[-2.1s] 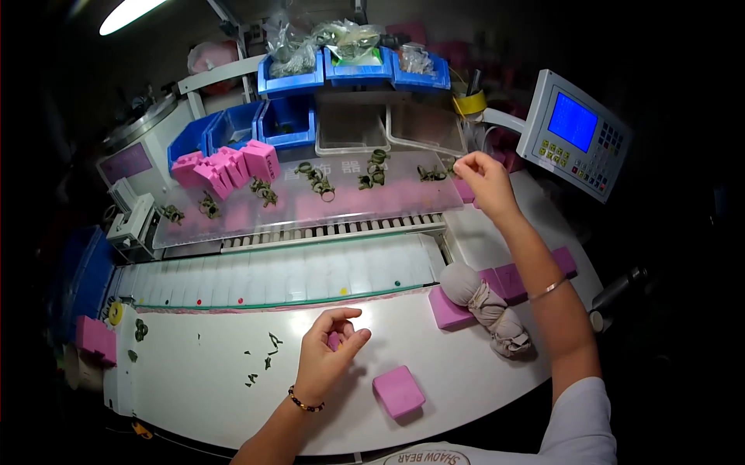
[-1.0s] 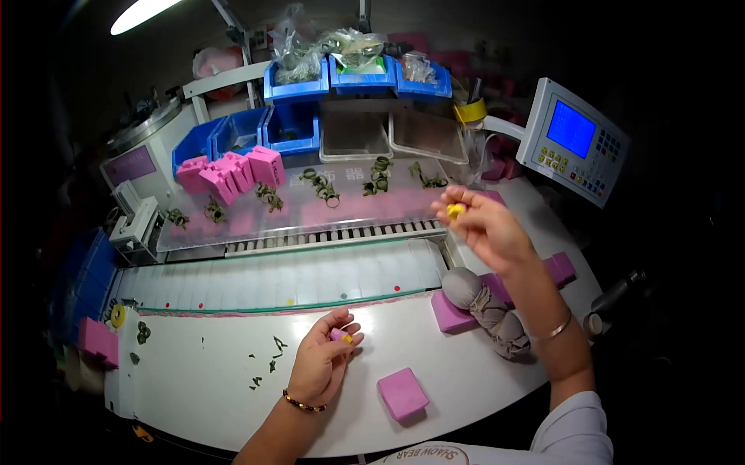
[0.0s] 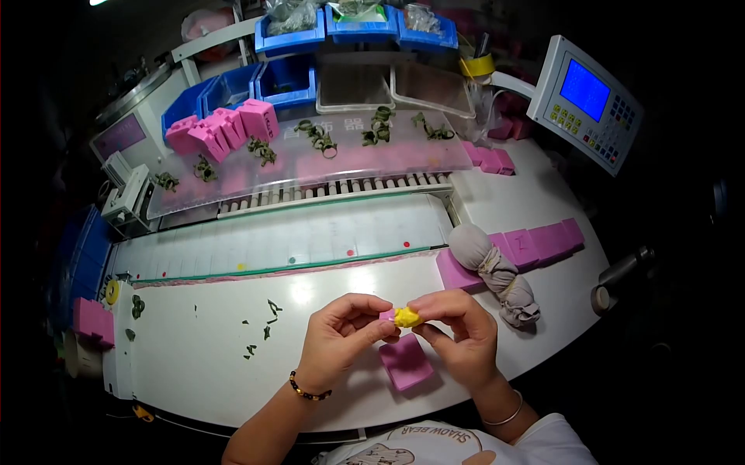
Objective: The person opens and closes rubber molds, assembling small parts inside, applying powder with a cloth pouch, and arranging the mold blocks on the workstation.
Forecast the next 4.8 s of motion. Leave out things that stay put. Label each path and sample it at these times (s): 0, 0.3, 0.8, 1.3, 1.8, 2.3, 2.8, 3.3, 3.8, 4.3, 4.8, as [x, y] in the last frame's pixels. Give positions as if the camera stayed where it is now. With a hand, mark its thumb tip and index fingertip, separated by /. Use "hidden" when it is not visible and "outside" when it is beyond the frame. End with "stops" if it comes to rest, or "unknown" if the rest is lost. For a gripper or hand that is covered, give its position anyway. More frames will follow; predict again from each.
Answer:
pink rubber mold: [406, 362] [406, 362] [406, 362] [406, 362] [406, 362] [406, 362] [406, 362] [406, 362] [406, 362] [412, 361] [389, 340]
pink and yellow mold insert half: [393, 316] [395, 323] [380, 328] [525, 245] [484, 256] [467, 248] [492, 247] [482, 255] [471, 250] [484, 279] [405, 366]
pink and yellow mold insert half: [411, 316] [409, 322] [398, 316] [533, 226] [487, 246] [473, 230] [501, 229] [487, 238] [477, 232] [491, 262] [411, 350]
left hand: [386, 325]/[386, 308] [391, 337]/[389, 315] [388, 333]/[382, 314] [399, 327]/[384, 293] [388, 324]/[376, 288] [390, 325]/[379, 293] [394, 325]/[385, 297] [386, 322]/[381, 299] [384, 349]/[379, 323] [410, 393]/[413, 362] [393, 368]/[371, 351]
right hand: [417, 329]/[421, 312] [417, 333]/[416, 316] [399, 350]/[399, 295] [508, 249]/[536, 197] [477, 269]/[481, 239] [459, 255]/[461, 221] [485, 256]/[495, 218] [474, 268]/[486, 240] [463, 264]/[467, 236] [471, 295]/[496, 247] [391, 383]/[415, 331]

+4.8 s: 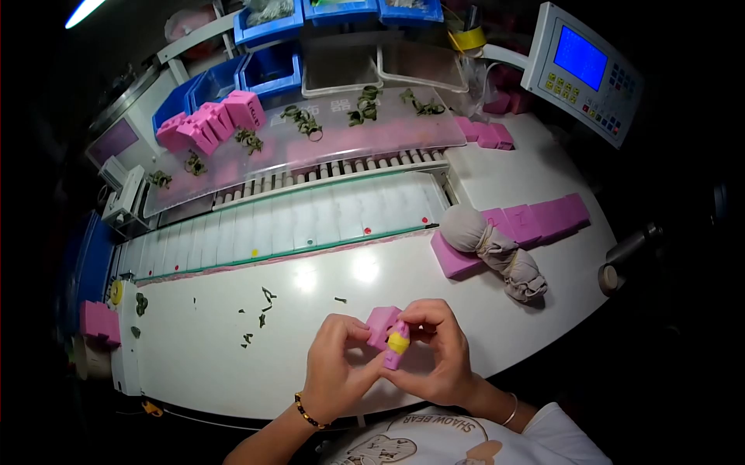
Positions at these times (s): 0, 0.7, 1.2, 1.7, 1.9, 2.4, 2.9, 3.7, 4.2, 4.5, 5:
pink rubber mold: [382, 324] [352, 324] [348, 320] [345, 319] [344, 319] [353, 324] [374, 324] [329, 308] [186, 233] [176, 233] [140, 246]
pink and yellow mold insert half: [395, 352] [368, 336] [363, 333] [364, 334] [366, 334] hidden hidden hidden hidden hidden hidden
pink and yellow mold insert half: [400, 335] [374, 322] [368, 319] [369, 322] [371, 321] hidden hidden hidden hidden hidden hidden
left hand: [387, 353]/[363, 336] [336, 325]/[330, 316] [344, 324]/[337, 314] [349, 327]/[339, 316] [354, 330]/[344, 316] [373, 329]/[355, 308] [377, 351]/[370, 311] [363, 333]/[339, 303] [217, 239]/[199, 230] [203, 237]/[188, 229] [250, 325]/[229, 288]
right hand: [381, 369]/[404, 315] [372, 349]/[381, 316] [365, 349]/[374, 311] [367, 342]/[372, 314] [368, 340]/[371, 312] [374, 338]/[363, 297] [401, 334]/[388, 301] [368, 313]/[376, 288] [384, 355]/[388, 282] [322, 358]/[311, 289] [250, 339]/[229, 277]

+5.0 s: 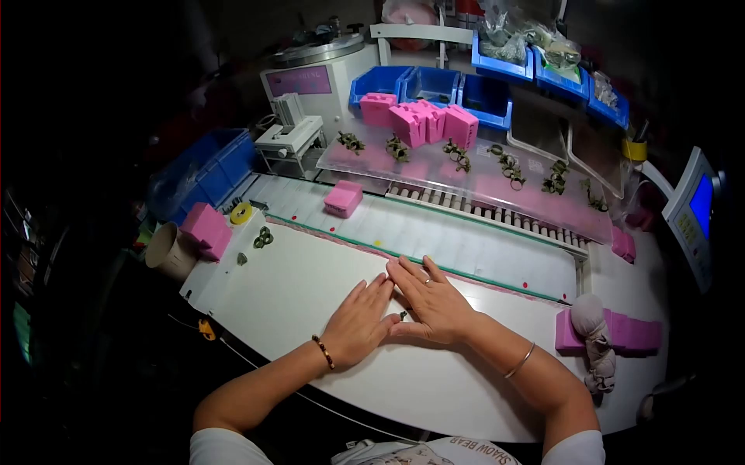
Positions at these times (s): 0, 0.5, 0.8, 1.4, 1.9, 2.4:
left hand: [391, 316]/[387, 275] [361, 447]/[366, 431] [343, 439]/[349, 431] [404, 428]/[415, 417] [467, 423]/[480, 418] [449, 422]/[456, 417]
right hand: [389, 329]/[394, 265] [362, 367]/[343, 305] [319, 422]/[289, 386] [580, 354]/[604, 321] unknown

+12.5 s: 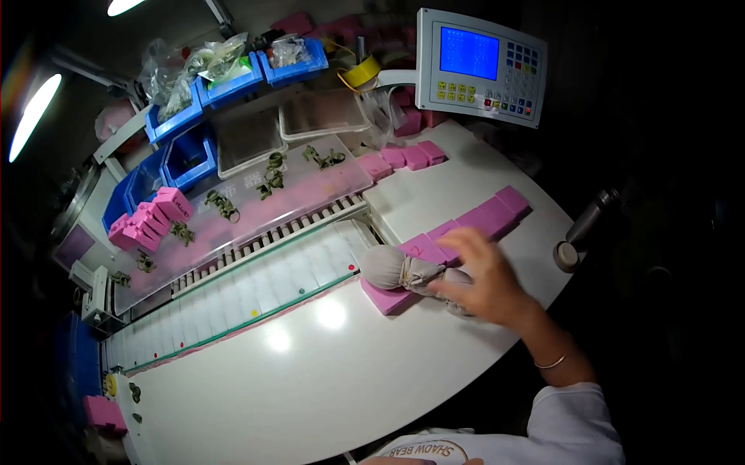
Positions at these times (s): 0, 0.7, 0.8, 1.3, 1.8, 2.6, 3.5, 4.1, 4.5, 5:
cloth powder pouch: [413, 274] [486, 227] [509, 208] [523, 207] [438, 303] [424, 311] stops
row of pink rubber molds: [442, 242] [442, 242] [442, 242] [450, 239] [303, 326] [249, 354] [252, 356] [247, 352] stops
small pink rubber mold: [432, 153] [432, 153] [432, 153] [432, 153] [432, 153] [432, 153] [444, 150] [459, 223] [453, 256] [434, 254]
pair of small pink rubber molds: [414, 157] [414, 157] [414, 157] [414, 157] [414, 157] [414, 157] [418, 164] [429, 247] [415, 269] [415, 269]
left hand: outside [384, 378]/[378, 365] [386, 355]/[379, 332] [428, 283]/[411, 246] [275, 370]/[257, 324] [239, 362]/[228, 326] [252, 357]/[238, 325] [248, 356]/[234, 323] [304, 398]/[290, 362] [327, 408]/[306, 373]
right hand: [435, 287]/[441, 242] [472, 205]/[473, 203] [501, 179]/[500, 186] [517, 187]/[512, 195] [414, 260]/[406, 269] [404, 249]/[420, 249] [409, 166]/[418, 153] [424, 259]/[431, 231] [454, 291]/[437, 230] [446, 273]/[433, 221]

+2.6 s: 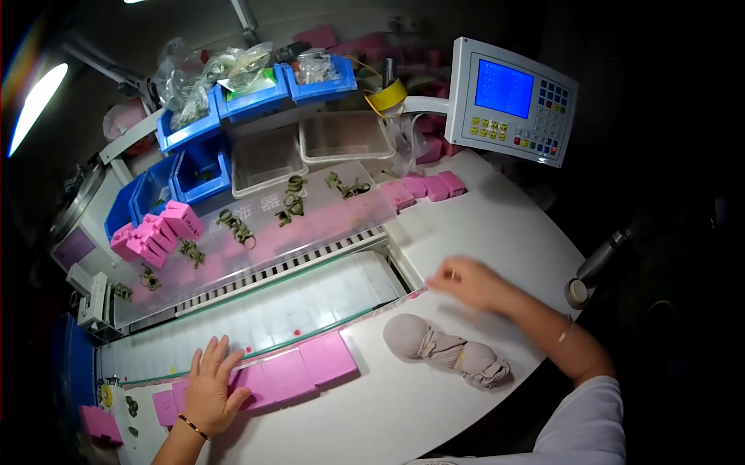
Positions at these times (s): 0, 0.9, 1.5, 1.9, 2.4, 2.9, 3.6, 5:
small pink rubber mold: [452, 184] [464, 183] [480, 262] [474, 296] [467, 302] [320, 443] [324, 442] [310, 431]
pair of small pink rubber molds: [435, 188] [437, 195] [449, 284] [436, 307] stops
left hand: [250, 393]/[239, 356] [264, 389]/[249, 355] [259, 388]/[246, 354] [321, 434]/[308, 399] [347, 446]/[330, 414] [330, 450]/[318, 424] [312, 447]/[313, 430] [352, 459]/[314, 412]
right hand: [427, 287]/[441, 287] [429, 197]/[438, 183] [444, 297]/[451, 268] [472, 329]/[460, 269] [475, 318]/[472, 272] [349, 448]/[324, 441] [349, 447]/[338, 450] [316, 452]/[311, 399]

